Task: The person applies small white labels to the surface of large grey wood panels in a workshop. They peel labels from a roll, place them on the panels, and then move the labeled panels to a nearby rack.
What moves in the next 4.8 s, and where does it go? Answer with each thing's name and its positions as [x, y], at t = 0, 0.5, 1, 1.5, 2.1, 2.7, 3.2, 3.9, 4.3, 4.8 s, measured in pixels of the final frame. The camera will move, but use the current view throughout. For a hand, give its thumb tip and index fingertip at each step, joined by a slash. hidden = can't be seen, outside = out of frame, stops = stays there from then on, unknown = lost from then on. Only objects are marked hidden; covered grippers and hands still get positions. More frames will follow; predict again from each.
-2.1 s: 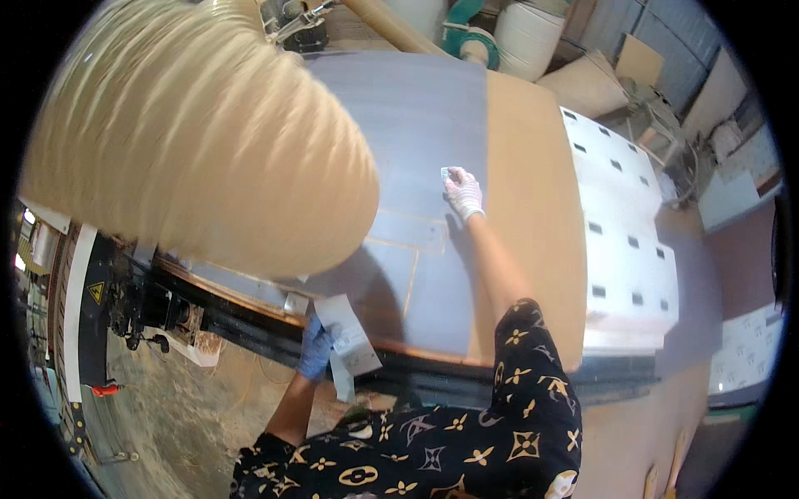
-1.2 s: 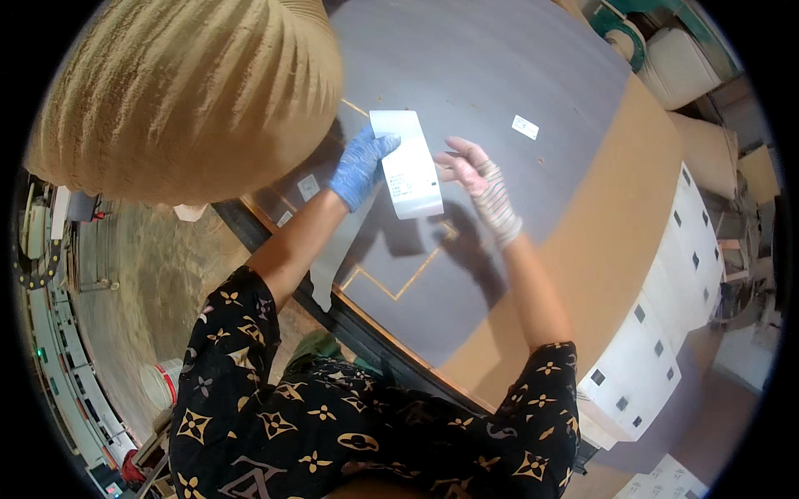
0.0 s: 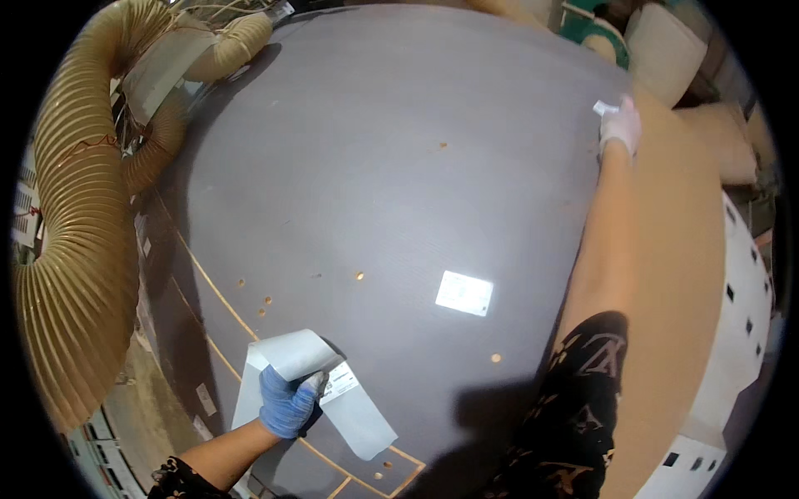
white label backing strip: [303, 354] [310, 347] [319, 334] [179, 467] [154, 498] outside [215, 435] [230, 353] [215, 356] [214, 354]
small white label: hidden hidden hidden hidden hidden hidden outside [531, 163] [554, 121] [538, 115]
left hand: [317, 374]/[317, 363] [323, 369]/[324, 356] [324, 369]/[320, 352] [172, 482]/[162, 461] [144, 492]/[135, 478] [164, 492]/[167, 488] [189, 422]/[194, 415] [236, 358]/[231, 356] [225, 362]/[224, 363] [226, 359]/[228, 365]
right hand: [609, 112]/[618, 105] [551, 119]/[592, 115] [395, 355]/[442, 312] outside outside outside [195, 488]/[194, 483] [550, 175]/[562, 169] [562, 123]/[576, 118] [518, 120]/[559, 113]

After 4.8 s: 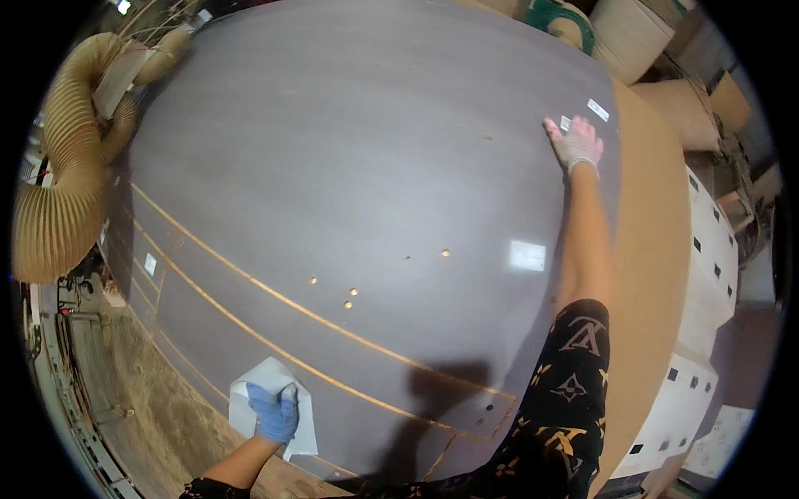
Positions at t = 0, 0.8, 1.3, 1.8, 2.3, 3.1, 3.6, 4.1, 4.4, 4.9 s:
white label backing strip: [271, 384] [252, 397] outside outside hidden outside outside hidden hidden hidden
small white label: [567, 124] [584, 165] [584, 165] hidden hidden hidden hidden hidden hidden hidden
left hand: [293, 387]/[292, 392] [281, 424]/[285, 412] outside outside unknown
right hand: [545, 124]/[576, 117] [444, 313]/[487, 282] outside/[262, 481] [258, 492]/[254, 483] [213, 467]/[213, 462] [180, 477]/[182, 472] [151, 432]/[153, 423] [124, 417]/[126, 411] [118, 407]/[123, 404] [131, 377]/[139, 378]

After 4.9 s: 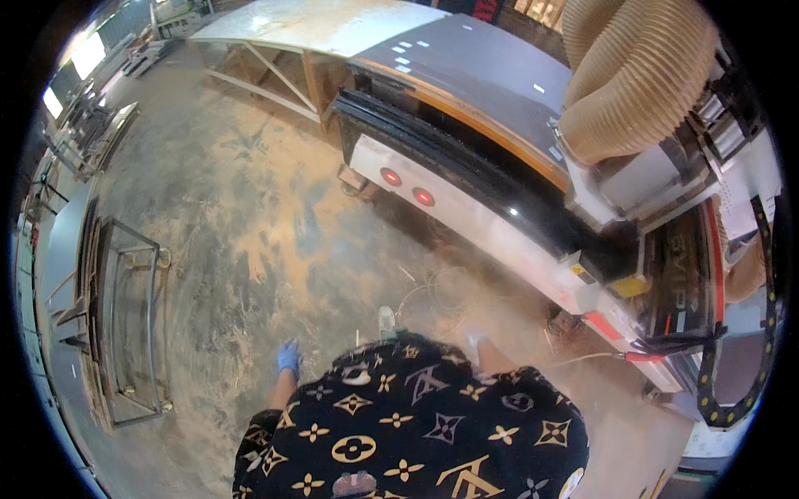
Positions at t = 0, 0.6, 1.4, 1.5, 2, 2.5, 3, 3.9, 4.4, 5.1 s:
narrow grey wood plank: [454, 102] [454, 102] [454, 102] [454, 102] [434, 107] [433, 97] [438, 100] [436, 98] [441, 85] [446, 88]
narrow grey wood plank: [459, 96] [459, 96] [459, 96] [459, 96] [459, 96] [459, 96] [433, 92] [428, 90] [436, 79] hidden
left hand: [293, 344]/[291, 341] [299, 271]/[296, 275] [341, 75]/[335, 77] [352, 65]/[344, 65] [362, 63]/[355, 64] [363, 57]/[359, 60] [379, 54]/[372, 58] [369, 55]/[360, 58] [373, 44]/[369, 47] [379, 51]/[369, 56]
right hand: [457, 326]/[459, 328] [402, 211]/[406, 208] [428, 93]/[439, 84] [426, 91]/[435, 82] [421, 87]/[431, 82] [422, 78]/[430, 71] [431, 84]/[440, 76] [422, 84]/[432, 73] [427, 70]/[435, 59] [431, 72]/[436, 62]

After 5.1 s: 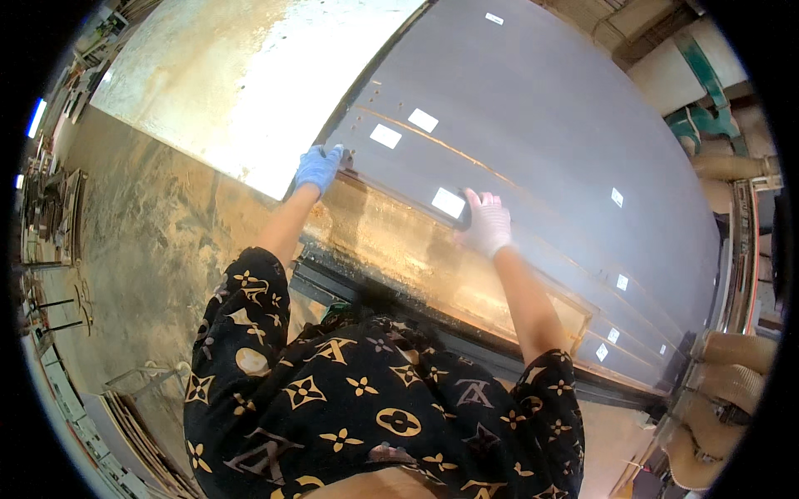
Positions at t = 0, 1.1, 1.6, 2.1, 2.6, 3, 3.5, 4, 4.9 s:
narrow grey wood plank: [481, 225] [482, 243] [482, 230] [426, 237] [413, 235] [428, 243] [416, 246] [422, 248] [365, 255]
narrow grey wood plank: [490, 224] [490, 224] [490, 224] [490, 224] [436, 206] [444, 210] [428, 211] [421, 225] hidden
left hand: [334, 149]/[317, 151] [318, 134]/[315, 141] [327, 138]/[325, 150] [322, 189]/[331, 187] [313, 196]/[322, 194] [325, 198]/[332, 199] [319, 204]/[329, 204] [323, 201]/[332, 201] [300, 244]/[313, 237]
right hand: [459, 237]/[468, 191] [467, 248]/[479, 208] [468, 241]/[480, 207] [405, 229]/[405, 194] [330, 167]/[331, 156] [389, 156]/[384, 144] [320, 167]/[319, 158] [349, 175]/[340, 148] [367, 284]/[360, 239]

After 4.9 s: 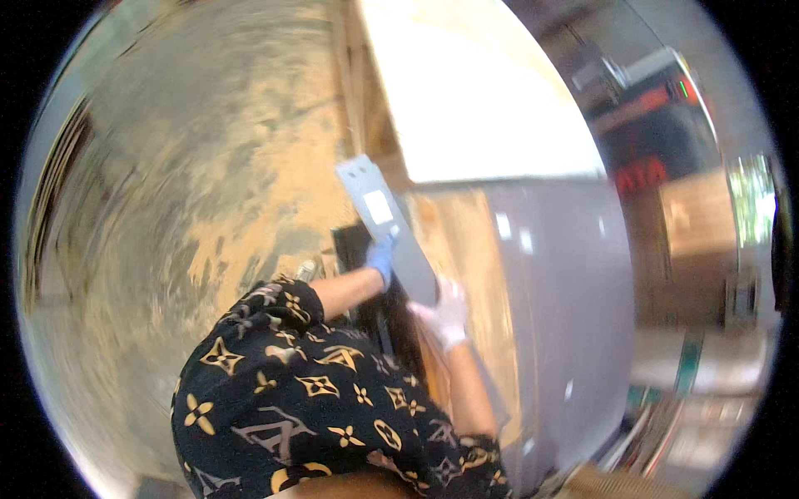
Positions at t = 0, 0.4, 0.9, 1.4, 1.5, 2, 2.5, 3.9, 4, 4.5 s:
narrow grey wood plank: [421, 284] [345, 251] [133, 272] [49, 239] [36, 226] hidden hidden hidden hidden hidden
narrow grey wood plank: hidden hidden hidden [51, 244] [38, 232] hidden hidden hidden hidden hidden
left hand: [398, 229]/[401, 235] [293, 214]/[309, 211] [151, 274]/[156, 262] [50, 239]/[55, 236] [42, 221]/[46, 222] unknown
right hand: [416, 304]/[445, 274] [427, 316]/[415, 300] [170, 277]/[178, 262] [65, 229]/[75, 217] [45, 220]/[52, 208] unknown

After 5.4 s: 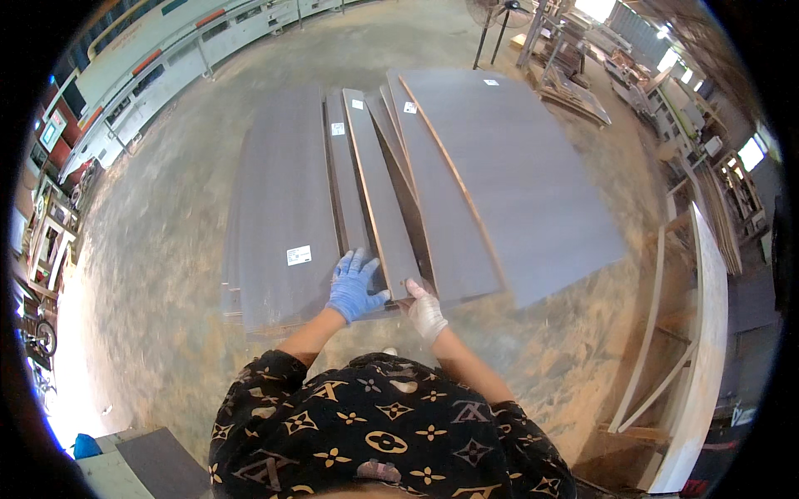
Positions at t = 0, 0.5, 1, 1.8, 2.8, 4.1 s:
narrow grey wood plank: [380, 193] [383, 185] [424, 184] [407, 193] hidden hidden
narrow grey wood plank: [351, 206] [353, 203] [383, 204] [384, 206] hidden hidden
left hand: [385, 294]/[373, 259] [375, 252]/[368, 225] [407, 234]/[401, 213] [408, 257]/[400, 232] [494, 445]/[497, 437] [517, 498]/[517, 493]
right hand: [409, 282]/[412, 277] [426, 275]/[424, 264] [472, 297]/[472, 283] [421, 311]/[418, 305] outside outside

